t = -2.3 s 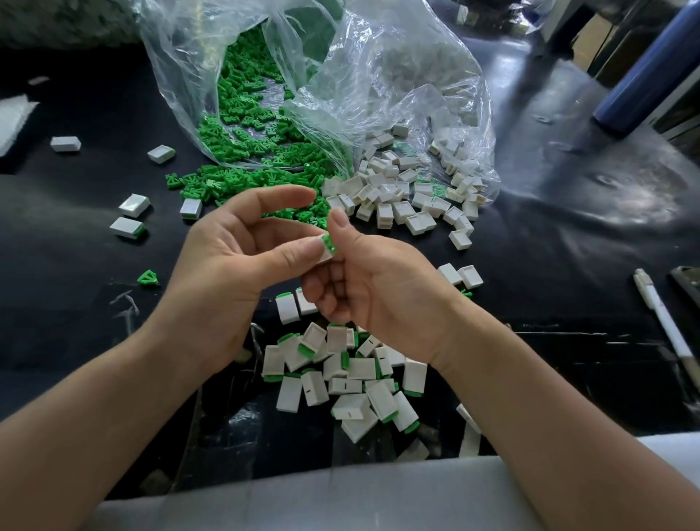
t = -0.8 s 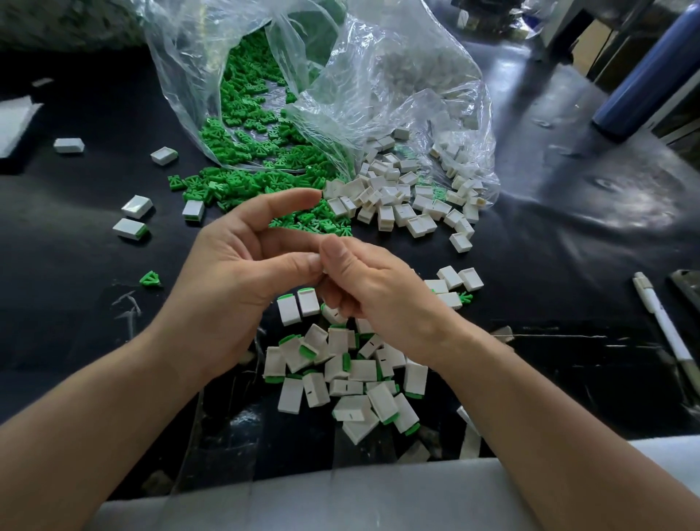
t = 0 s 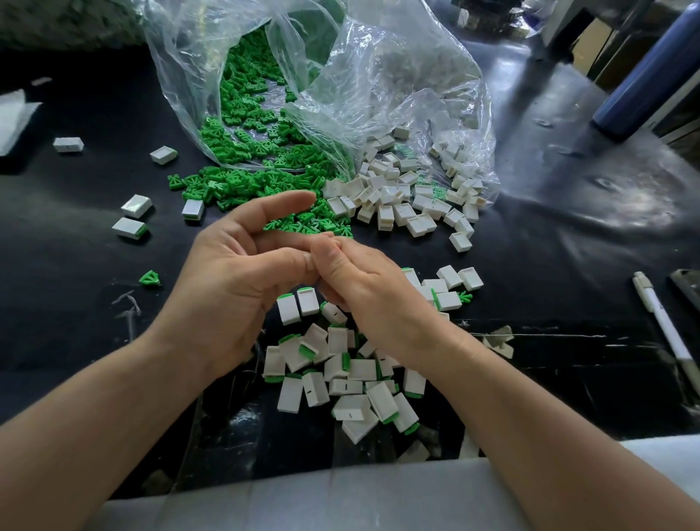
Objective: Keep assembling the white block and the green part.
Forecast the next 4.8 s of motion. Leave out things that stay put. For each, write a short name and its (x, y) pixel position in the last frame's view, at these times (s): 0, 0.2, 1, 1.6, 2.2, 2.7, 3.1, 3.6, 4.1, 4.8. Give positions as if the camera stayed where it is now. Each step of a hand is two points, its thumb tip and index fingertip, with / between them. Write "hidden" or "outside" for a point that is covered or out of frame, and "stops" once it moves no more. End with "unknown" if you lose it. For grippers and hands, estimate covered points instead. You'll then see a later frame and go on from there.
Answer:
white block with green cap: hidden (327, 261) (328, 266) (348, 322) stops
white block: (385, 217) (385, 217) (385, 217) (388, 219) (314, 256) (313, 254) (316, 255) (316, 255) (311, 253) (311, 252)
green plastic clip: hidden hidden hidden (346, 233) hidden hidden hidden (336, 243) (327, 248) (324, 247)
left hand: (317, 266)/(322, 203) (326, 258)/(320, 198) (339, 288)/(330, 206) (320, 263)/(324, 223) (331, 271)/(326, 213) (327, 266)/(316, 221) (328, 272)/(323, 229) (331, 264)/(322, 226) (325, 262)/(318, 221) (324, 255)/(316, 214)
right hand: (309, 232)/(278, 245) (343, 204)/(313, 298) (329, 249)/(334, 261) (391, 222)/(384, 195) (315, 261)/(309, 259) (344, 244)/(341, 210) (351, 233)/(356, 238) (340, 218)/(331, 232) (328, 230)/(314, 243) (326, 237)/(336, 264)

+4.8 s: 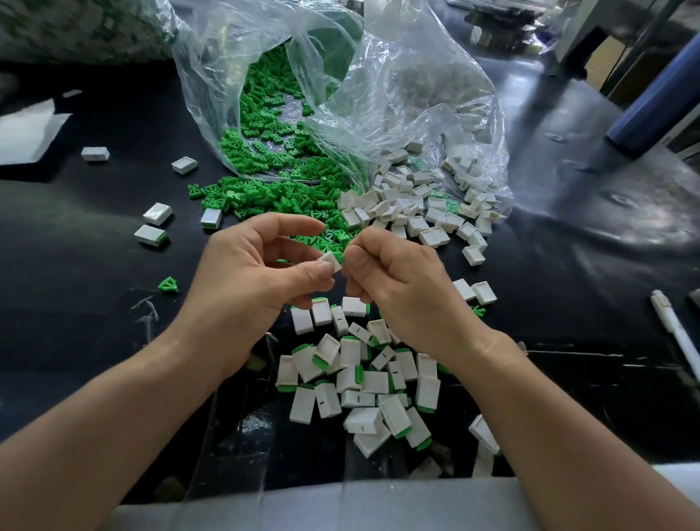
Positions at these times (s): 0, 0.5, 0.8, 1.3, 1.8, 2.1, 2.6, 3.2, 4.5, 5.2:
white block: (329, 264) (327, 284) (326, 292) (336, 264) (341, 268) (342, 266) (342, 273) (343, 279) hidden (334, 284)
green plastic clip: (340, 258) (336, 280) (334, 289) (349, 259) (350, 265) (347, 262) (346, 264) (344, 266) hidden hidden
left hand: (340, 266)/(332, 226) (342, 291)/(339, 234) (338, 298)/(343, 242) (342, 271)/(336, 215) (349, 277)/(343, 220) (351, 270)/(338, 211) (342, 268)/(343, 215) (339, 262)/(356, 212) (334, 280)/(348, 225) (333, 275)/(345, 215)
right hand: (340, 248)/(351, 275) (337, 273)/(348, 291) (334, 282)/(344, 298) (369, 220)/(347, 284) (353, 232)/(329, 290) (346, 234)/(329, 289) (340, 240)/(323, 288) (345, 241)/(327, 299) (320, 249)/(311, 287) (325, 237)/(323, 305)

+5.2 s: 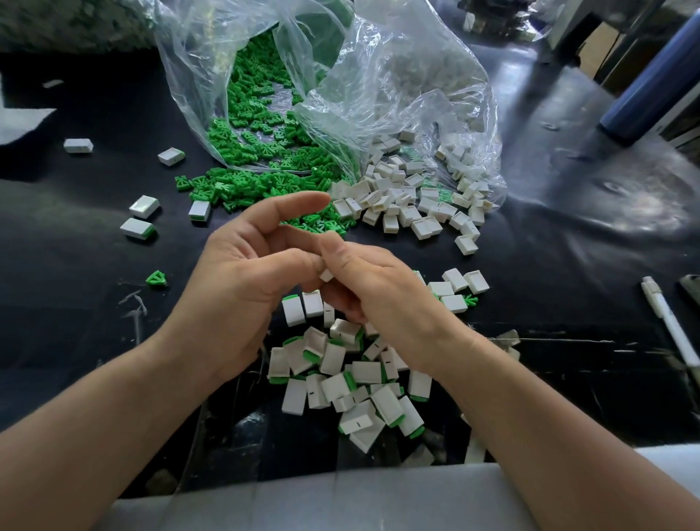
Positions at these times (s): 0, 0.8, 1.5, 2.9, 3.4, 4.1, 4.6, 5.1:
white block: (326, 275) (324, 269) (358, 359) stops
green plastic clip: hidden (331, 264) (374, 363) stops
white block: (390, 223) (392, 223) (392, 223) (315, 245) (312, 242) (316, 248) (323, 254) (324, 253)
green plastic clip: hidden hidden hidden hidden (336, 261) (342, 235) (334, 248) (334, 250)
left hand: (324, 265)/(336, 204) (340, 277)/(334, 212) (330, 256)/(337, 232) (329, 248)/(322, 217) (323, 244)/(316, 212) (329, 254)/(322, 220) (334, 259)/(330, 222) (334, 258)/(327, 221)
right hand: (316, 227)/(314, 296) (348, 231)/(351, 246) (386, 231)/(388, 215) (336, 232)/(338, 251) (334, 261)/(332, 246) (345, 219)/(336, 232) (335, 234)/(325, 247) (332, 236)/(338, 270)

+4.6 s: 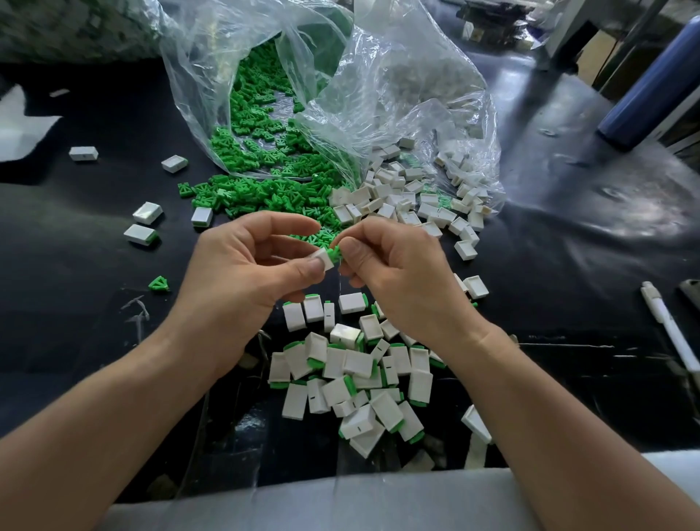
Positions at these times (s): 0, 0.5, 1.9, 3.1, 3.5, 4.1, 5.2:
left hand: (333, 265)/(329, 228) (333, 264)/(326, 227) (334, 268)/(331, 208) (342, 274)/(336, 199) (340, 266)/(330, 192) (340, 286)/(331, 207) (327, 263)/(339, 214)
right hand: (335, 240)/(325, 253) (331, 242)/(338, 276) (343, 223)/(303, 298) (318, 237)/(297, 303) (327, 235)/(291, 299) (340, 232)/(311, 281) (333, 237)/(323, 286)

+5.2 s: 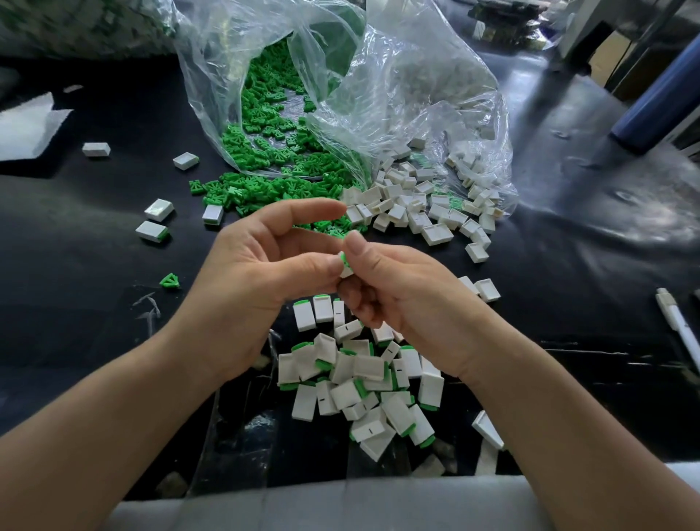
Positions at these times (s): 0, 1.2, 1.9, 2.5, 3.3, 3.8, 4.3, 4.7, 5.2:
white block: (345, 268) hidden (336, 267) (338, 273) (381, 348) stops
white block: (437, 234) (437, 234) hidden hidden (443, 237) (436, 243) (334, 265) (309, 244) (311, 240)
left hand: (341, 265)/(353, 215) (336, 280)/(350, 221) (353, 281)/(343, 212) (354, 288)/(347, 230) (336, 263)/(341, 236) (332, 258)/(340, 232) (354, 281)/(353, 235) (317, 251)/(316, 232) (312, 249)/(318, 228)
right hand: (348, 238)/(336, 287) (328, 243)/(305, 263) (335, 256)/(336, 260) (367, 231)/(371, 241) (430, 234)/(426, 222) (432, 239)/(429, 223) (328, 261)/(336, 256) (349, 239)/(349, 246) (339, 267)/(332, 245)

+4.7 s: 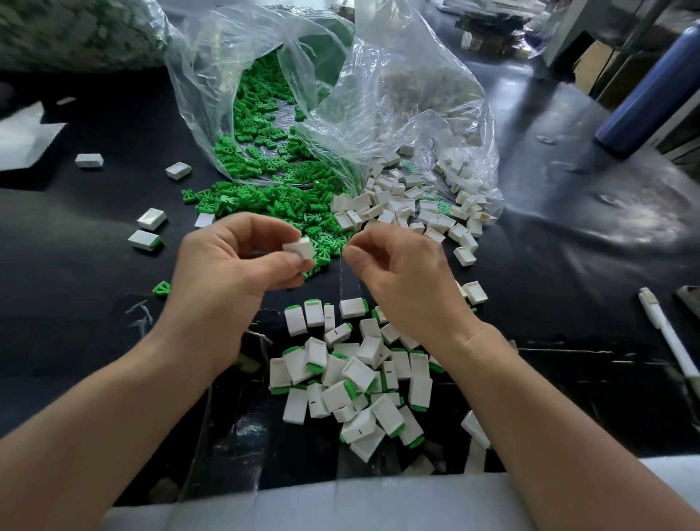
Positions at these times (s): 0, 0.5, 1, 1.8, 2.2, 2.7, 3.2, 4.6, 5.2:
white block: (299, 250) (300, 246) (309, 252) (312, 264) (317, 259) (323, 266) (324, 263) (336, 263) (334, 259)
green plastic clip: hidden (337, 270) (340, 273) (352, 250) (343, 244) (332, 261) (334, 258) (347, 257) (340, 253)
left hand: (307, 257)/(304, 238) (302, 255)/(307, 234) (314, 262)/(315, 241) (321, 270)/(321, 249) (332, 273)/(325, 249) (337, 274)/(335, 256) (335, 268)/(330, 239) (340, 274)/(342, 225) (351, 283)/(341, 220)
right hand: (338, 244)/(338, 251) (330, 272)/(323, 251) (332, 273)/(333, 262) (351, 235)/(340, 234) (344, 243)/(340, 236) (335, 258)/(325, 255) (333, 253)/(341, 284) (352, 223)/(311, 296) (341, 231)/(313, 294)

